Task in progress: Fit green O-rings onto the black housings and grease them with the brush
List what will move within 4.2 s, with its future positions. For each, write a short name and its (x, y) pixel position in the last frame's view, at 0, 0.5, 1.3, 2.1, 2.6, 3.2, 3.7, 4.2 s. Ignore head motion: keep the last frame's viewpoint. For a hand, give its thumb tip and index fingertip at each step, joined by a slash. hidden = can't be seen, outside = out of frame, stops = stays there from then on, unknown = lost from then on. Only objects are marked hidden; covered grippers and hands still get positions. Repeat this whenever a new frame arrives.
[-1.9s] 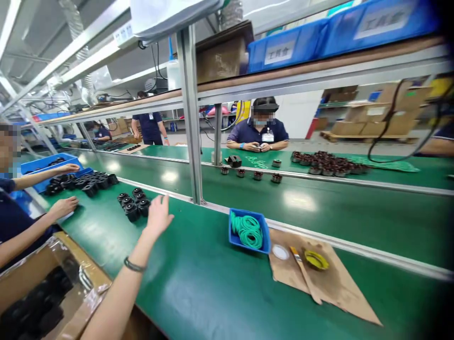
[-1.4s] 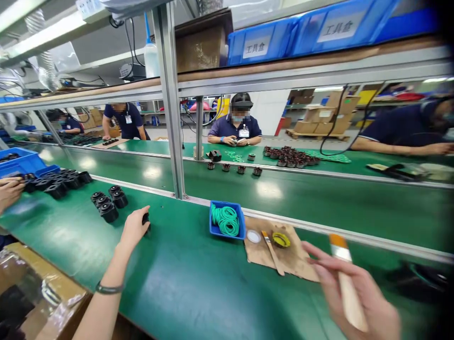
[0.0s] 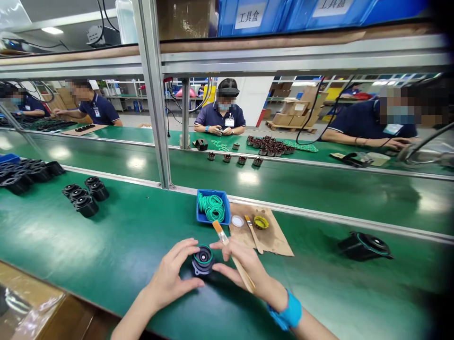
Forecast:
wooden-handled brush with orange bristles: (233, 256) (233, 274) (255, 275) (240, 257) (237, 254) (242, 261) (234, 293) (231, 283)
black plastic housing: (203, 261) (205, 261) (203, 261) (204, 264) (205, 270) (202, 269) stops
green rubber O-ring: (203, 256) (205, 261) (203, 261) (204, 264) stops
left hand: (203, 283)/(199, 249) (201, 277)/(198, 264) (201, 275)/(197, 256) (206, 280)/(199, 254) (205, 284)/(202, 255) (202, 277)/(202, 258) (198, 275)/(202, 258) (197, 275)/(201, 258)
right hand: (214, 266)/(224, 266) (214, 270)/(217, 275) (239, 269)/(233, 266) (231, 250)/(226, 265) (230, 254)/(225, 267) (229, 260)/(227, 278) (220, 288)/(213, 293) (221, 277)/(215, 286)

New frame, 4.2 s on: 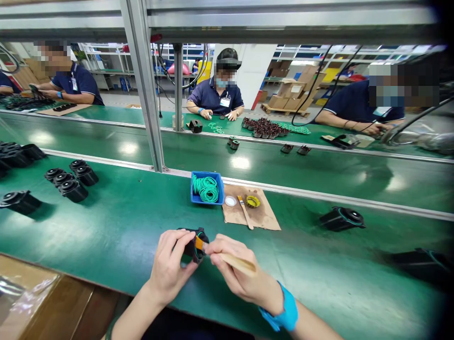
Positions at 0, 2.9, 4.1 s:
wooden-handled brush with orange bristles: (225, 257) (96, 188) (198, 184)
black plastic housing: (194, 245) hidden (326, 215)
black plastic housing: (20, 202) (54, 207) (154, 234)
black plastic housing: (73, 191) (78, 193) (168, 215)
black plastic housing: (63, 180) (70, 184) (152, 208)
black plastic housing: (54, 176) (59, 179) (144, 195)
black plastic housing: (78, 167) (79, 169) (160, 187)
black plastic housing: (87, 176) (89, 178) (170, 198)
green rubber O-ring: (199, 245) hidden (333, 211)
left hand: (192, 252)/(196, 236) (61, 158)/(75, 158) (147, 181)/(143, 186)
right hand: (216, 252)/(209, 260) (86, 199)/(85, 196) (190, 185)/(186, 186)

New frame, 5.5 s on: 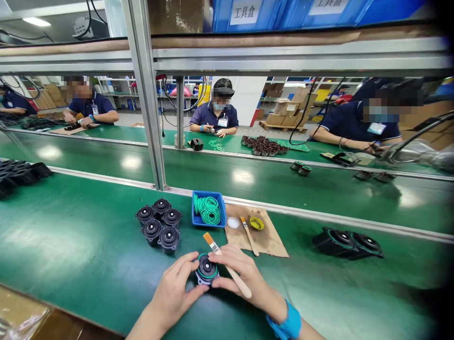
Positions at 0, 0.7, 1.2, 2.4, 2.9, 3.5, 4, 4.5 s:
wooden-handled brush with orange bristles: (227, 265) (235, 283) (236, 298) (270, 211) (278, 216) (268, 256) (246, 267) (246, 262)
black plastic housing: (206, 269) (208, 268) (208, 267) (207, 268) (207, 268) (207, 268) (207, 271) (208, 279)
green rubber O-ring: (207, 269) (208, 269) (208, 267) (208, 268) (207, 268) (207, 268) (208, 271) (208, 279)
left hand: (204, 283)/(201, 267) (202, 280)/(203, 267) (198, 285)/(208, 285) (206, 280)/(198, 253) (204, 281)/(198, 253) (206, 283)/(200, 254) (206, 288)/(200, 256) (206, 297)/(201, 260)
right hand: (215, 287)/(209, 260) (216, 282)/(222, 286) (219, 292)/(216, 295) (265, 208)/(264, 219) (273, 213)/(268, 220) (269, 249)/(261, 256) (245, 258)/(240, 269) (241, 252)/(238, 263)

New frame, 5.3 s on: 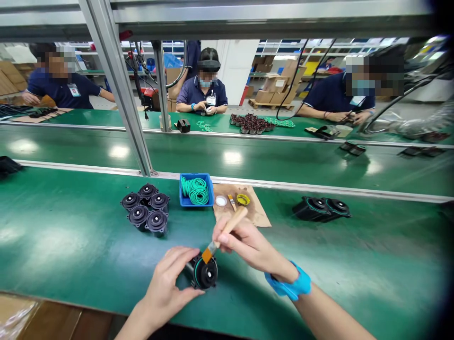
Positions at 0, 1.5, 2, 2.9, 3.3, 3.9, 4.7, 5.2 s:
wooden-handled brush with orange bristles: (224, 235) (341, 285) (436, 328) (405, 323) (388, 310) (271, 229) (209, 186) (211, 217)
black plastic housing: (203, 271) (207, 263) (266, 264) (286, 207) (295, 202) (300, 208) stops
black plastic housing: (157, 222) (157, 222) (157, 222) (157, 222) (157, 222) (161, 228) (197, 245) (198, 246)
green rubber O-ring: (205, 271) (208, 263) (273, 265) (292, 206) (300, 199) (306, 202) (306, 202) hidden
left hand: (204, 287)/(199, 252) (206, 283)/(202, 246) (262, 282)/(268, 253) (290, 221)/(285, 202) (305, 212)/(291, 190) (150, 234)/(168, 216) (194, 258)/(194, 227) (195, 259)/(188, 227)
right hand: (218, 235)/(216, 247) (321, 277)/(300, 268) (416, 315)/(387, 292) (387, 312)/(368, 293) (388, 310)/(369, 294) (256, 224)/(247, 222) (202, 187)/(202, 190) (199, 215)/(202, 222)

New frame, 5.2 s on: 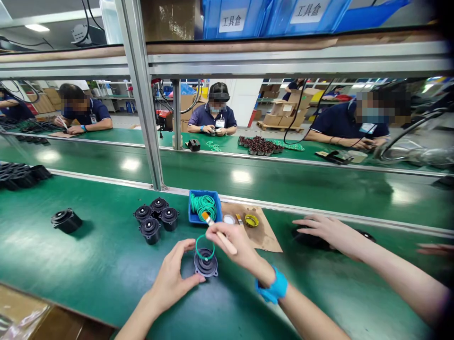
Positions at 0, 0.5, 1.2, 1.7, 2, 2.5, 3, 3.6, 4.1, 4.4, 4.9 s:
wooden-handled brush with orange bristles: (219, 233) (227, 259) (225, 251) (234, 280) (233, 283) (250, 263) (246, 255) (244, 256) (244, 280) (243, 305) (243, 274)
black plastic housing: (206, 263) (205, 262) (207, 261) (207, 261) (207, 261) (207, 260) (209, 265) (212, 273) (208, 269) (206, 266) (209, 272)
green rubber O-ring: (205, 247) (205, 261) (207, 261) (207, 261) (207, 261) (208, 260) (210, 265) (215, 273) (213, 269) (211, 266) (213, 272)
left hand: (202, 277)/(197, 243) (201, 275)/(199, 264) (202, 272)/(202, 262) (198, 272)/(205, 275) (196, 272)/(214, 277) (212, 278)/(202, 246) (212, 282)/(204, 250) (211, 280)/(213, 256) (203, 272)/(211, 253) (198, 272)/(206, 250) (205, 275)/(210, 255)
right hand: (208, 230)/(211, 238) (211, 276)/(216, 267) (214, 273)/(219, 263) (219, 278)/(220, 285) (224, 286)/(219, 287) (246, 257)/(236, 272) (239, 250)/(235, 270) (234, 254)/(232, 274) (231, 275)/(230, 295) (234, 301)/(230, 318) (233, 270)/(233, 290)

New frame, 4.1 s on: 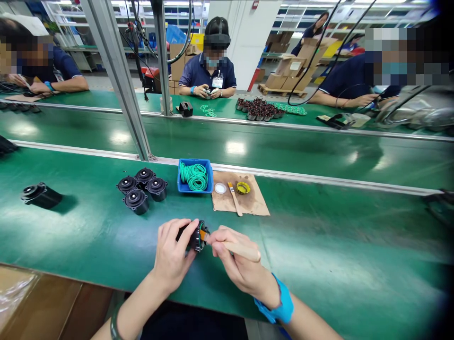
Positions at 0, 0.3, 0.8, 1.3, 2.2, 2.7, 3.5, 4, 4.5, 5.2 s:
wooden-handled brush with orange bristles: (230, 246) (228, 269) (229, 241) (227, 263) (254, 246) (356, 212) (219, 170) (203, 166) (229, 243) (240, 252)
black plastic housing: (195, 236) (193, 233) (196, 238) (193, 236) (220, 247) (325, 209) (358, 199) stops
black plastic housing: (136, 201) (136, 201) (136, 201) (136, 201) (136, 201) (136, 201) (202, 236) (206, 239) (204, 239) (208, 239)
green rubber O-ring: (199, 236) (197, 233) (200, 239) (197, 234) (221, 245) (333, 205) (367, 195) stops
left hand: (190, 238)/(199, 222) (186, 238)/(194, 218) (192, 241)/(197, 223) (195, 245)/(192, 219) (223, 266)/(218, 229) (216, 223)/(229, 191) (204, 254)/(209, 220) (208, 263)/(206, 224) (202, 267)/(196, 221) (202, 252)/(204, 242)
right hand: (217, 242)/(214, 260) (219, 265)/(214, 281) (219, 238)/(218, 256) (220, 265)/(207, 267) (228, 281)/(240, 233) (320, 207)/(341, 206) (210, 171)/(210, 172) (199, 170)/(198, 172) (214, 240)/(215, 248) (219, 252)/(219, 249)

